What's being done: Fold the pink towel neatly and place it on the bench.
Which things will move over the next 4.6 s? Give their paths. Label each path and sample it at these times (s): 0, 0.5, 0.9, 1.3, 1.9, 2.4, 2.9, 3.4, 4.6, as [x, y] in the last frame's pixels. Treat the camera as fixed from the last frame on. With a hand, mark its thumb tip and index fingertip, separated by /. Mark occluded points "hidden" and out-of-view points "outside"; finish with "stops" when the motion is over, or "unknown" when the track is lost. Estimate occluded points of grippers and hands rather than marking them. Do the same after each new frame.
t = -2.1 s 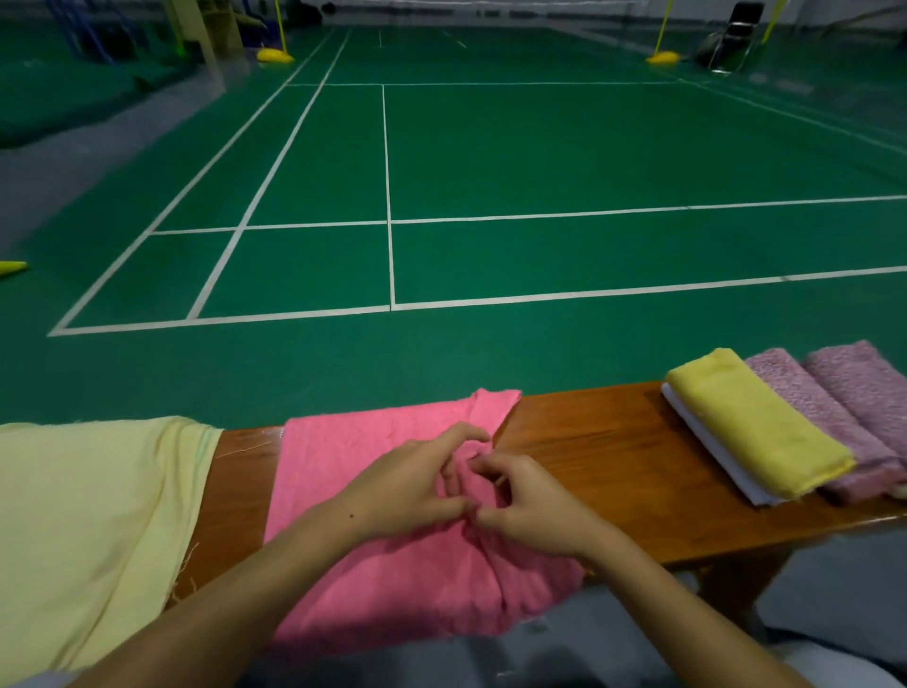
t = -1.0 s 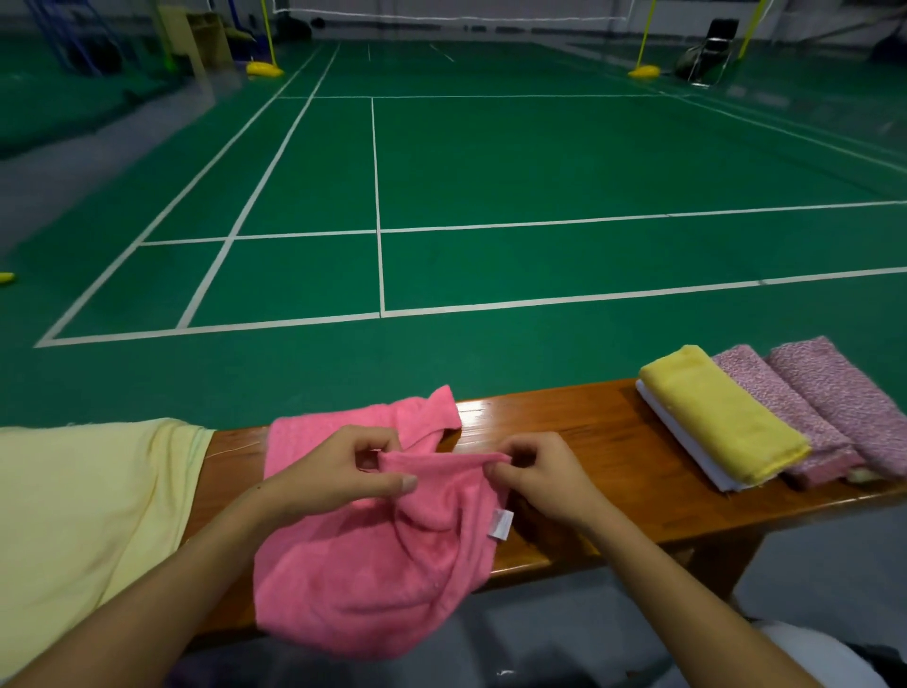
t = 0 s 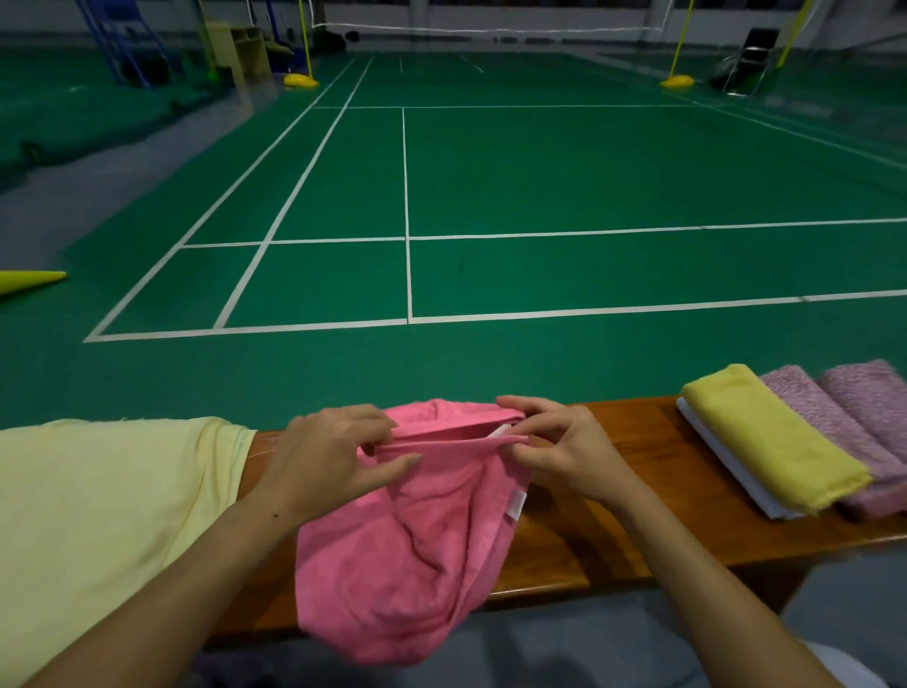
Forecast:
bright pink towel: [411, 536] [426, 512] [447, 414] [478, 454] [445, 491] [445, 524] [443, 530] [444, 523] [449, 511]
left hand: [417, 452]/[381, 449] [415, 415]/[385, 416] [368, 277]/[335, 233] [350, 308]/[348, 281] [368, 346]/[361, 346] [371, 407]/[375, 392] [396, 631]/[409, 559] [391, 611]/[421, 564] [389, 459]/[383, 461]
right hand: [508, 449]/[500, 436] [529, 412]/[524, 395] [547, 290]/[545, 282] [592, 295]/[600, 284] [488, 342]/[498, 338] [501, 391]/[497, 382] [497, 592]/[478, 531] [499, 624]/[478, 551] [498, 457]/[498, 457]

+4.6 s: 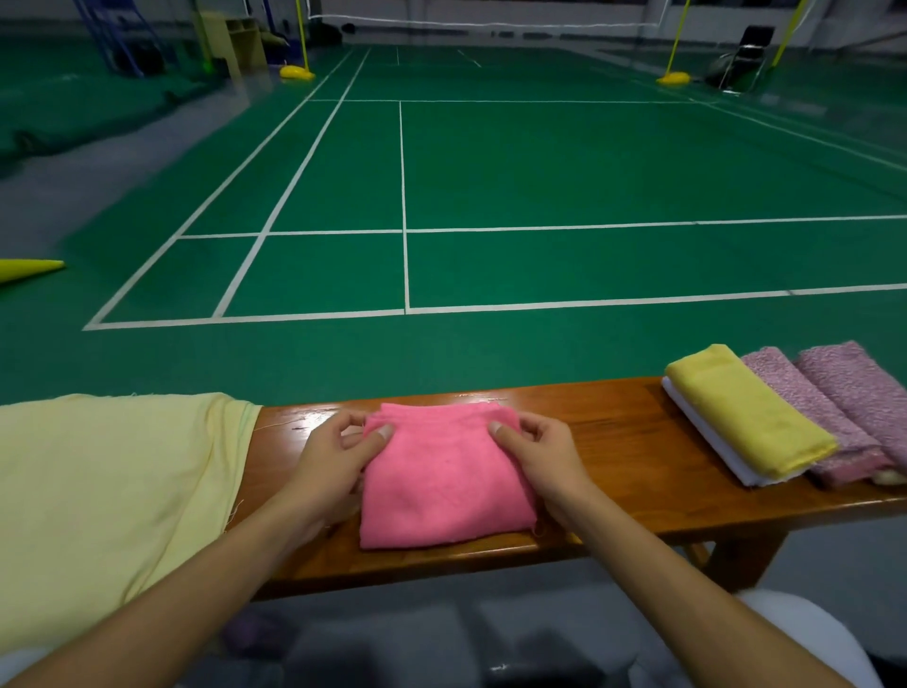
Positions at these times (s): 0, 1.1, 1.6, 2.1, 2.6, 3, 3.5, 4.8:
bright pink towel: [445, 475] [441, 467] [444, 465] [443, 449] [438, 470] [441, 467] [446, 494] [684, 417]
left hand: [390, 427]/[383, 429] [402, 473]/[405, 444] [414, 536]/[415, 491] [407, 463]/[404, 463] [396, 435]/[384, 435] [430, 464]/[437, 426] [417, 492]/[392, 472] [616, 372]/[630, 340]
right hand: [492, 427]/[491, 427] [481, 471]/[480, 432] [463, 517]/[463, 460] [487, 485]/[479, 458] [474, 441]/[497, 430] [442, 490]/[455, 431] [473, 511]/[481, 454] [717, 434]/[707, 418]

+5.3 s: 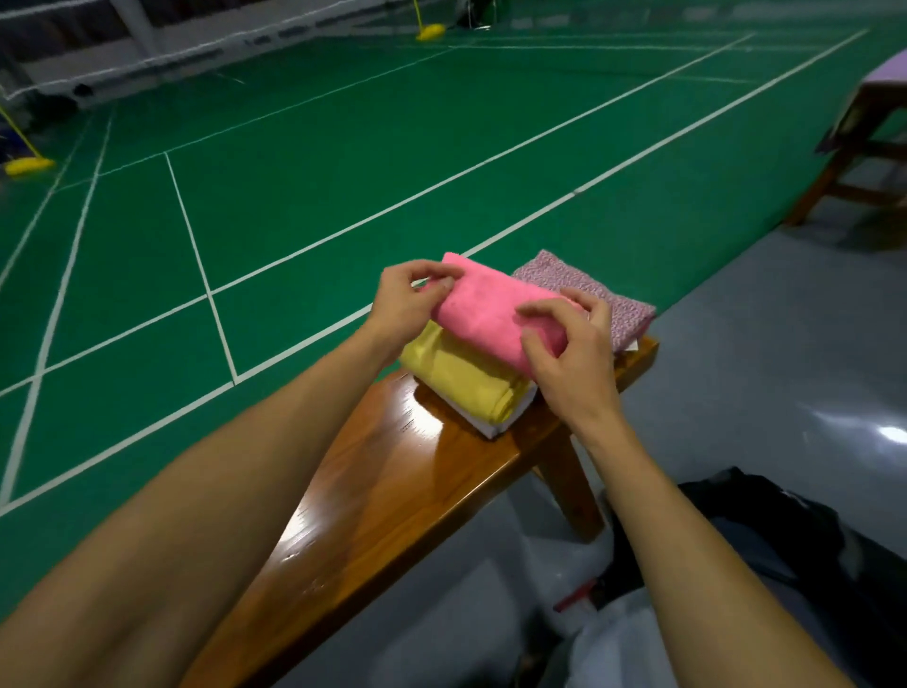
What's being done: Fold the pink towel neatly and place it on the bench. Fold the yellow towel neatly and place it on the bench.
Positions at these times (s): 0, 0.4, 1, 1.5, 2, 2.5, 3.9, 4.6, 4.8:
bright pink towel: [496, 312] [519, 318] [505, 334] stops
pale yellow striped towel: outside outside outside outside outside outside [221, 614] outside outside
left hand: [449, 287]/[462, 277] [491, 313]/[496, 310] [392, 326]/[394, 329] outside outside outside [99, 643]/[83, 634] outside outside
right hand: [526, 334]/[521, 317] [542, 349]/[550, 322] [475, 323]/[475, 319] [113, 622]/[120, 606] outside outside [324, 507]/[318, 493] [250, 507]/[247, 447] [212, 489]/[205, 431]

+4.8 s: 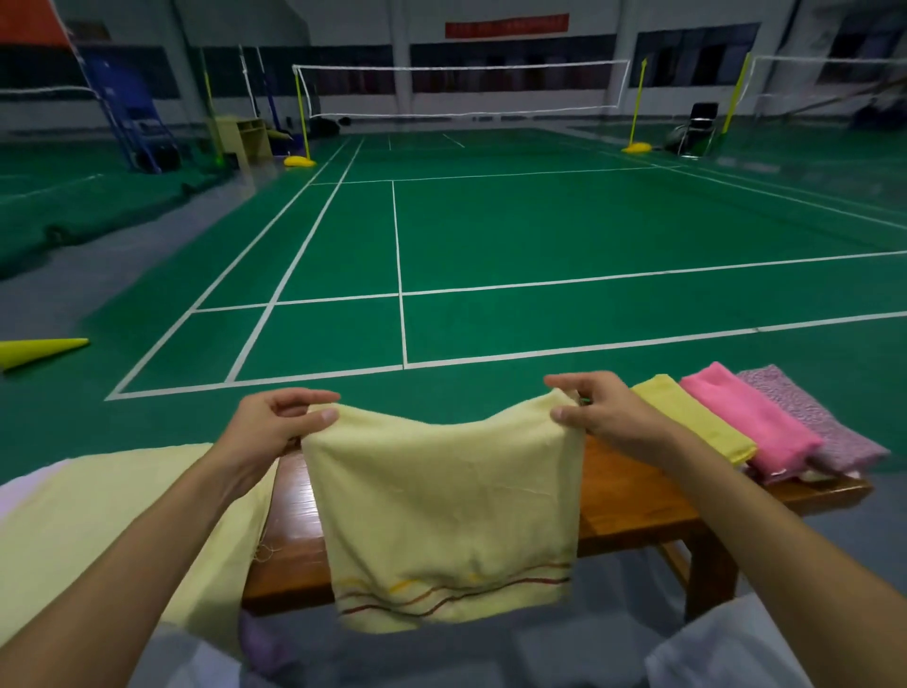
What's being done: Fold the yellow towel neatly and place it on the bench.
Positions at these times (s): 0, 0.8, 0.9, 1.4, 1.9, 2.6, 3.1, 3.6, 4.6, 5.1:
pale yellow striped towel: [449, 514] [453, 440] [453, 428] [455, 383] [456, 480] [434, 494] [438, 497] [422, 494] [408, 495] [390, 490]
left hand: [335, 419]/[336, 402] [320, 348]/[312, 329] [316, 335]/[307, 322] [300, 304]/[288, 292] [326, 358]/[310, 347] [340, 425]/[339, 417] [440, 468]/[441, 458] [465, 479]/[469, 472] [436, 468]/[425, 466] [412, 463]/[399, 462]
right hand: [553, 412]/[546, 378] [541, 330]/[569, 331] [543, 324]/[582, 326] [589, 314]/[603, 323] [544, 352]/[550, 354] [517, 414]/[523, 417] [511, 466]/[519, 473] [470, 494]/[457, 472] [479, 457]/[478, 458] [455, 444]/[455, 439]

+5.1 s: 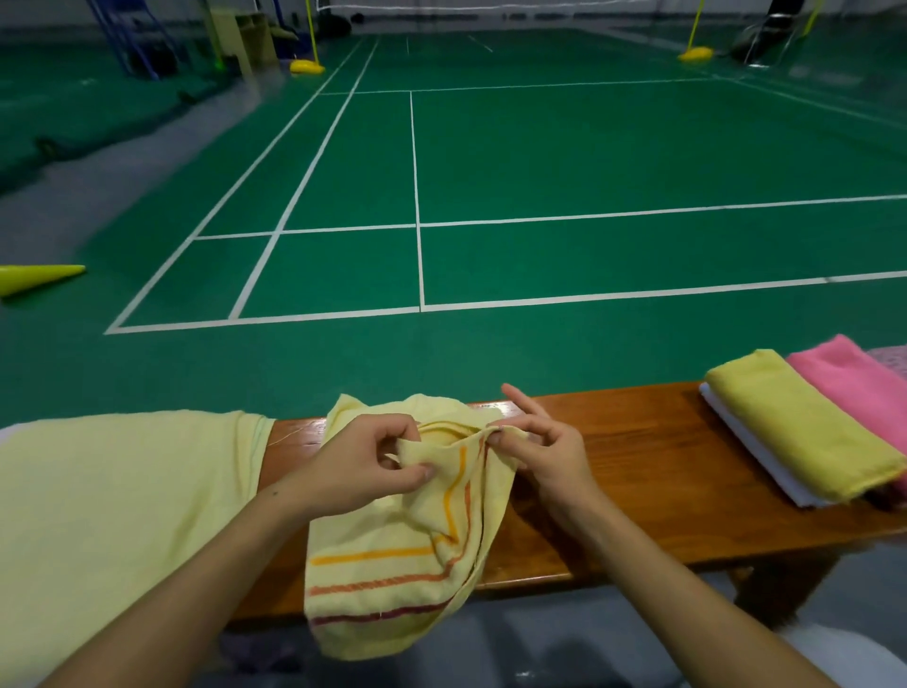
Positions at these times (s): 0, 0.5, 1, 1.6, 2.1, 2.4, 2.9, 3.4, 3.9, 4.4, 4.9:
pale yellow striped towel: [404, 531] [419, 524] [436, 515] [471, 438] [506, 503] [488, 535] [472, 500] [475, 525] [473, 518] [472, 517] [474, 505]
left hand: [434, 469]/[416, 467] [437, 461]/[414, 451] [453, 427]/[430, 426] [400, 299]/[395, 281] [377, 313]/[368, 283] [408, 331]/[399, 321] [411, 382]/[407, 375] [434, 504]/[442, 498] [419, 638]/[462, 536] [459, 614]/[482, 581] [426, 548]/[440, 538]
right hand: [490, 440]/[490, 434] [517, 439]/[511, 427] [530, 417]/[528, 383] [549, 298]/[559, 288] [626, 294]/[630, 268] [543, 318]/[555, 312] [502, 368]/[512, 365] [517, 486]/[515, 475] [539, 656]/[497, 557] [516, 664]/[497, 556] [521, 595]/[503, 563]

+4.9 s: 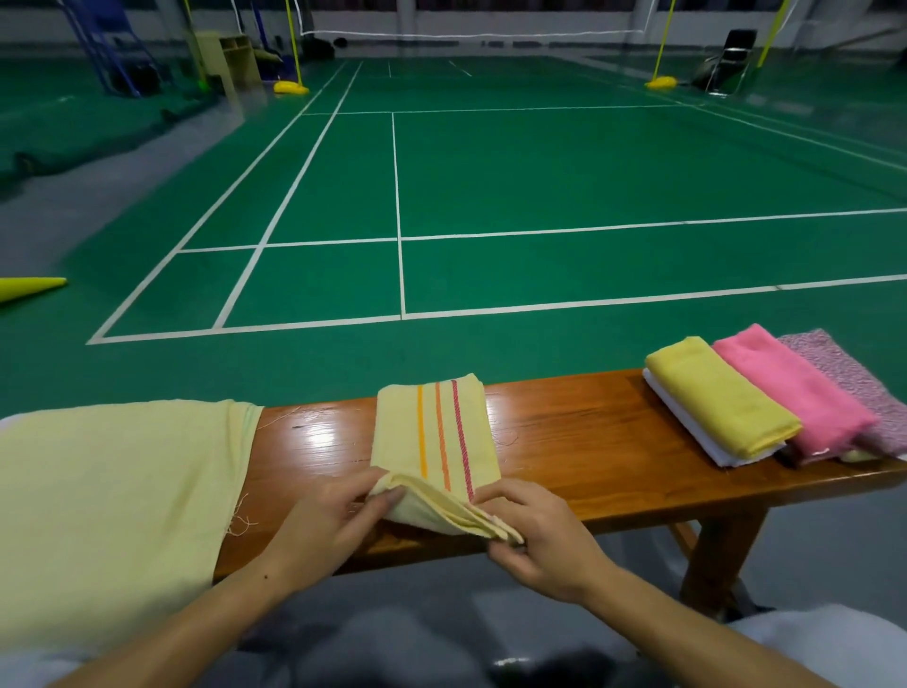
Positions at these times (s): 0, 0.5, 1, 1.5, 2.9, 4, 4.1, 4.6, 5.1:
pale yellow striped towel: [439, 461] [440, 490] [432, 464] [434, 459] [430, 454] [411, 471] [412, 471] [416, 480] [422, 477]
left hand: [397, 492]/[409, 488] [392, 478]/[408, 486] [373, 404]/[375, 429] [378, 393]/[366, 405] [403, 505]/[401, 491] [371, 423]/[369, 421] [396, 444]/[398, 423] [394, 466]/[371, 452] [403, 463]/[379, 440]
right hand: [479, 536]/[465, 511] [499, 489]/[482, 476] [476, 411]/[475, 417] [474, 393]/[496, 397] [451, 521]/[448, 472] [446, 420]/[453, 400] [428, 442]/[421, 411] [436, 480]/[439, 434] [424, 494]/[424, 433]

